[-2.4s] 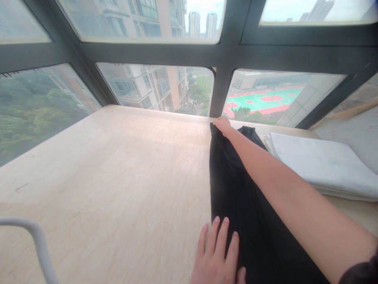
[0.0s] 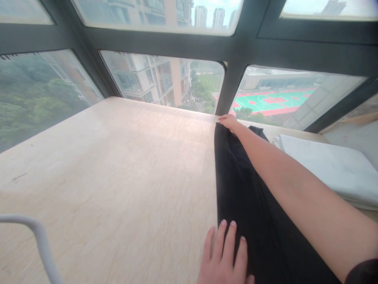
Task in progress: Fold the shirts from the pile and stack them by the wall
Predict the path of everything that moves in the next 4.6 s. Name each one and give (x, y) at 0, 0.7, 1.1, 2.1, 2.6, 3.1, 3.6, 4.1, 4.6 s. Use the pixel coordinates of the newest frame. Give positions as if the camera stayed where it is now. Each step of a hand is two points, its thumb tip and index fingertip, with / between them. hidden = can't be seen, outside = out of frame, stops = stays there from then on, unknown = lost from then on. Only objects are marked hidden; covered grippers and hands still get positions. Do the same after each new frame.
black T-shirt: (255, 209) (270, 224) (273, 262) outside outside outside (276, 264) (284, 272) (282, 267)
left hand: (254, 271)/(245, 240) (246, 269)/(247, 239) (242, 257)/(244, 233) unknown
right hand: (216, 119)/(218, 117) (224, 140)/(219, 132) outside outside outside unknown

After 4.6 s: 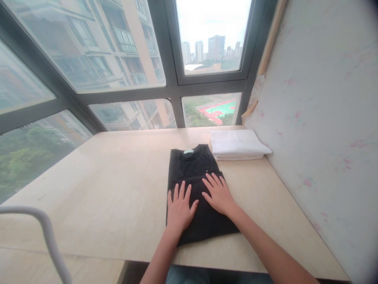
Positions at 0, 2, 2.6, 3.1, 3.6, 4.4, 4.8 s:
black T-shirt: (199, 197) (202, 221) (196, 214) (196, 208) stops
left hand: (197, 201)/(193, 185) (164, 278)/(176, 266) (154, 201)/(155, 197) (168, 186)/(166, 179) (171, 186)/(165, 176) (172, 184)/(165, 177) (169, 187)/(165, 184)
right hand: (204, 194)/(201, 180) (260, 257)/(244, 252) (230, 172)/(225, 166) (212, 176)/(213, 169) (209, 172)/(210, 173) (208, 188)/(208, 176) (218, 187)/(220, 178)

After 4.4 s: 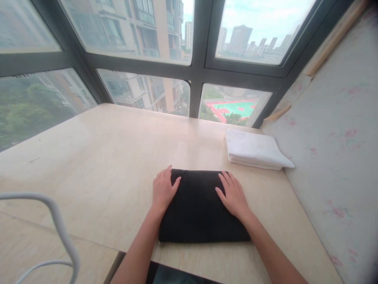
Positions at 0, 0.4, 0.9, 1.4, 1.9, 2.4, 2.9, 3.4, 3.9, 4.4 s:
black T-shirt: (201, 207) (202, 205) (202, 223) (221, 216) (262, 137) (254, 144) (252, 142) (255, 145) stops
left hand: (178, 177)/(172, 167) (176, 180)/(170, 175) (182, 217)/(178, 211) unknown
right hand: (217, 189)/(218, 176) (228, 190)/(231, 181) (238, 220)/(236, 217) (266, 217)/(258, 207) (300, 135)/(299, 133) (282, 157)/(286, 157) (281, 149)/(282, 149) (268, 177)/(263, 173) (246, 183)/(248, 172) (245, 184)/(247, 173)

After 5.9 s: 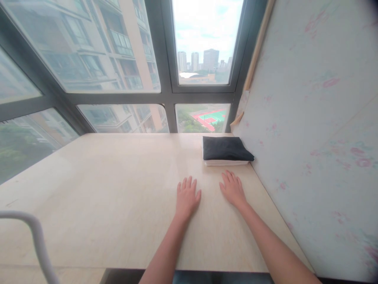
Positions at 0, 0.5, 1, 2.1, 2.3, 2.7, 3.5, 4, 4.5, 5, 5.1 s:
black T-shirt: (226, 148) (226, 148) (226, 148) (226, 148) (224, 148) (224, 148) (219, 144) (188, 174) (185, 199) (178, 190) (153, 179)
left hand: (199, 191)/(196, 180) (199, 191)/(197, 181) (195, 191)/(196, 195) (167, 205)/(168, 210) (167, 205)/(168, 210) (167, 206)/(169, 210) (167, 206)/(169, 211) (165, 205)/(168, 208) (153, 203)/(153, 200) (148, 171)/(152, 171) (119, 157)/(125, 155)
right hand: (222, 183)/(223, 175) (222, 183)/(223, 175) (228, 183)/(224, 180) (227, 160)/(225, 151) (225, 159)/(225, 150) (225, 148)/(231, 149) (228, 134)/(227, 136) (194, 146)/(196, 148) (225, 187)/(225, 191) stops

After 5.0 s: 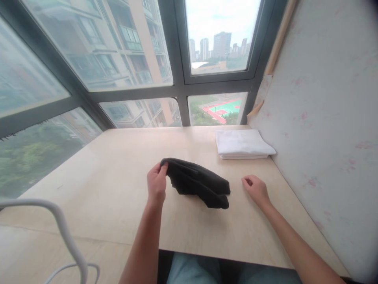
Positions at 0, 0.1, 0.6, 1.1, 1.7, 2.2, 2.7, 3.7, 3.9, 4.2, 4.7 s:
black T-shirt: (197, 181) (174, 171) (138, 183) (131, 183) (137, 184) stops
white T-shirt: (243, 143) (243, 143) (243, 143) (243, 143) (243, 143) (243, 143) (234, 137) (249, 122) (225, 182) (205, 170) (213, 200)
left hand: (167, 163)/(170, 163) (141, 149)/(145, 148) (144, 195)/(144, 192) (108, 158)/(104, 158) (144, 179)/(144, 175) (187, 185)/(184, 192) (186, 185)/(183, 192) stops
right hand: (243, 180)/(243, 184) (243, 180)/(243, 183) (243, 180)/(243, 183) (243, 179)/(243, 183) (244, 178)/(243, 182) (251, 158)/(247, 156) (243, 143)/(241, 144) (294, 87)/(284, 85) (241, 133)/(241, 135) (247, 119)/(247, 120) (236, 173)/(233, 174)

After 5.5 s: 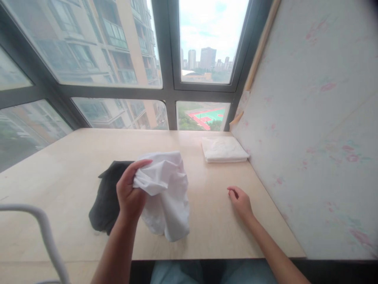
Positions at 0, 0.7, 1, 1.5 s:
white T-shirt: (164, 193) (114, 188) (114, 193) (114, 193)
left hand: (150, 176)/(149, 164) (139, 191)/(128, 181) (147, 185)/(144, 179) (187, 182)/(185, 189)
right hand: (231, 190)/(228, 190) (231, 191)/(226, 191) (231, 190)/(226, 190) (231, 162)/(228, 159)

